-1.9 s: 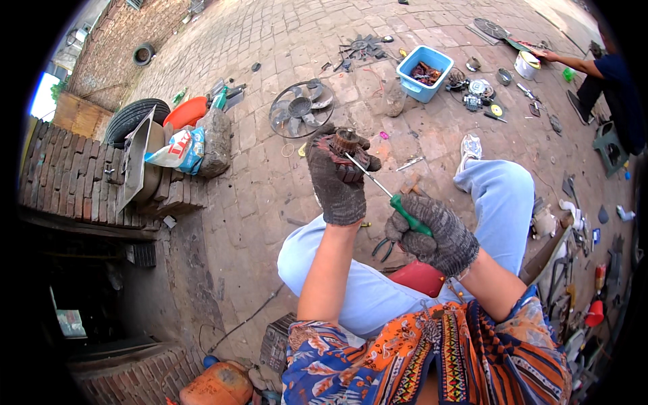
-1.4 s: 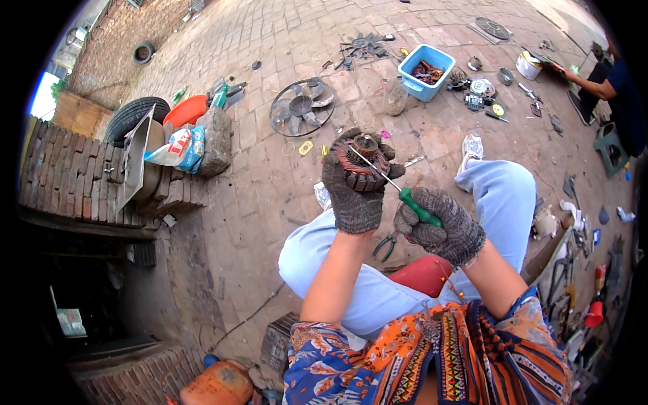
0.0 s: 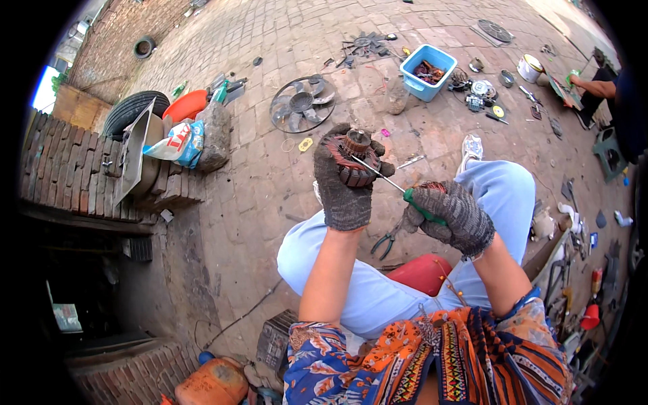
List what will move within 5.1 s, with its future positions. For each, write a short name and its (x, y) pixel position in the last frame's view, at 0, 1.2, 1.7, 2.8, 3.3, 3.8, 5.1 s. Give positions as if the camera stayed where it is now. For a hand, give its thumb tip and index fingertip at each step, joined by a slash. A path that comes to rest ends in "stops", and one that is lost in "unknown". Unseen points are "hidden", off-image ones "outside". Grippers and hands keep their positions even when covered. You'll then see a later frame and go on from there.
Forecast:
green-handled screwdriver: (408, 194) (407, 201) (409, 198) (405, 205) stops
bundle of loose copper wire: (432, 188) (440, 195) (439, 191) (434, 201) (436, 201) (432, 204) hidden
left hand: (310, 153)/(345, 130) (305, 152)/(355, 137) (311, 155)/(356, 144) (309, 154)/(355, 140) (304, 156)/(353, 137) (313, 154)/(344, 131) (324, 158)/(348, 136)
right hand: (416, 213)/(405, 204) (410, 209)/(416, 215) (414, 202)/(420, 223) (409, 208)/(411, 225) (415, 208)/(415, 232) (410, 207)/(407, 227) (412, 243)/(399, 213)

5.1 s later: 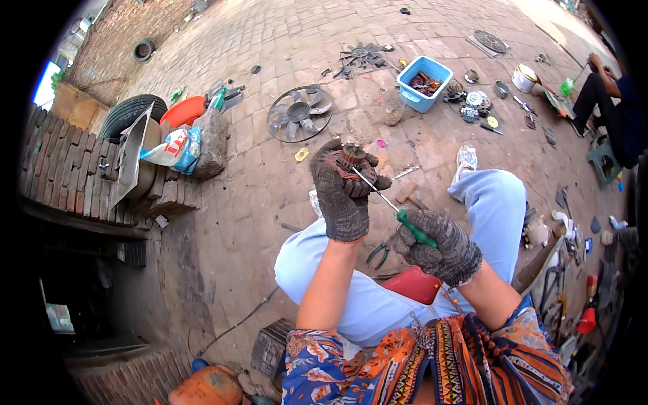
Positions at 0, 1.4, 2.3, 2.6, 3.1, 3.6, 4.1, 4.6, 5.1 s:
motor rotor with copper windings: (353, 170) (354, 169) (352, 169) (354, 168) (355, 168) (357, 170) (375, 177) (364, 171) (367, 173)
green-handled screwdriver: (401, 215) (405, 204) (405, 202) (402, 202) (405, 204) (406, 206) (402, 201) (416, 204) (413, 207)
left hand: (325, 165)/(348, 145) (316, 153)/(352, 164) (316, 155)/(347, 158) (322, 152)/(347, 168) (323, 152)/(344, 176) (322, 159)/(353, 156) (337, 160)/(378, 159) (328, 157)/(366, 153) (329, 160)/(360, 154)
right hand: (409, 249)/(396, 220) (410, 207)/(410, 230) (414, 207)/(411, 223) (413, 225)/(401, 213) (417, 205)/(408, 225) (413, 211)/(407, 229) (406, 205)/(410, 220) (421, 207)/(425, 230) (416, 211)/(418, 231)

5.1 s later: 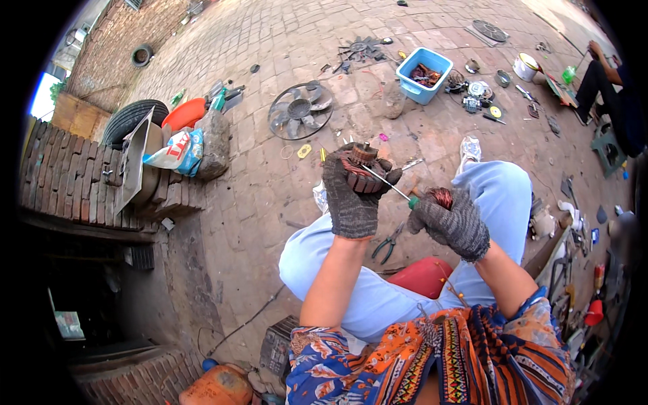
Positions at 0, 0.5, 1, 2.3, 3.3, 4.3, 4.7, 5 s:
motor rotor with copper windings: (364, 169) (368, 171) (368, 168) (410, 167) (336, 128) hidden hidden hidden
green-handled screwdriver: (412, 201) (415, 197) (419, 202) (461, 168) (350, 127) (337, 138) stops
bundle of loose copper wire: (439, 198) (442, 193) (445, 198) (472, 181) (494, 228) (503, 216) (513, 248) (506, 242)
small bright copper coil: hidden hidden hidden (508, 224) (508, 224) (502, 202) (507, 233) (506, 228)
left hand: (326, 158)/(358, 149) (329, 158)/(375, 150) (329, 157)/(368, 149) (396, 144)/(424, 144) (358, 127)/(345, 120) (352, 128)/(338, 122) stops
right hand: (416, 206)/(418, 226) (414, 202)/(419, 218) (425, 206)/(428, 228) (467, 179)/(454, 200) (493, 216)/(494, 224) (499, 209)/(503, 210) (511, 237)/(511, 242) (502, 231)/(504, 234)

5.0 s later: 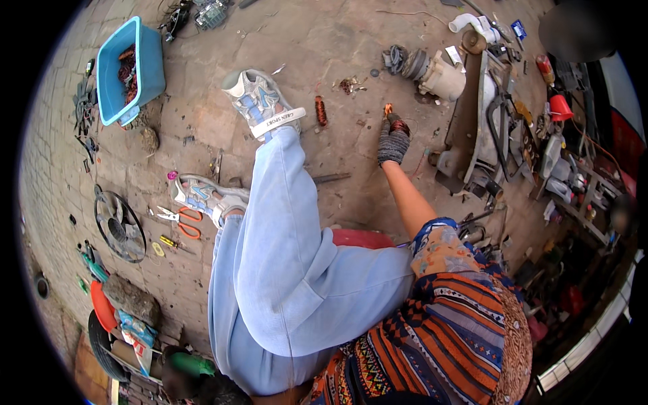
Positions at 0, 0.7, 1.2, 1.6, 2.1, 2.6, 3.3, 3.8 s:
motor rotor with copper windings: hidden hidden hidden hidden (190, 367) (188, 355) (222, 388) (207, 403)
green-handled screwdriver: (178, 360) (182, 360) (190, 351) (192, 337) (195, 335) (192, 313) (214, 393) outside
bundle of loose copper wire: (400, 127) (395, 111) (381, 105) (377, 60) (373, 88) (366, 116) (271, 392) outside
small bright copper coil: (388, 110) (387, 98) (387, 88) (394, 40) (373, 73) (365, 83) (365, 83) hidden
left hand: (166, 345)/(155, 332) (169, 335)/(161, 320) (174, 326)/(164, 310) (177, 316)/(167, 300) (181, 327)/(171, 310) (190, 356)/(175, 331) (200, 394)/(185, 391) outside/(171, 393)
right hand: (386, 119)/(390, 117) (378, 103)/(383, 99) (390, 83)/(388, 82) (402, 49)/(395, 42) (377, 62)/(375, 64) (356, 94)/(354, 98) (259, 393)/(213, 375) outside/(276, 403)

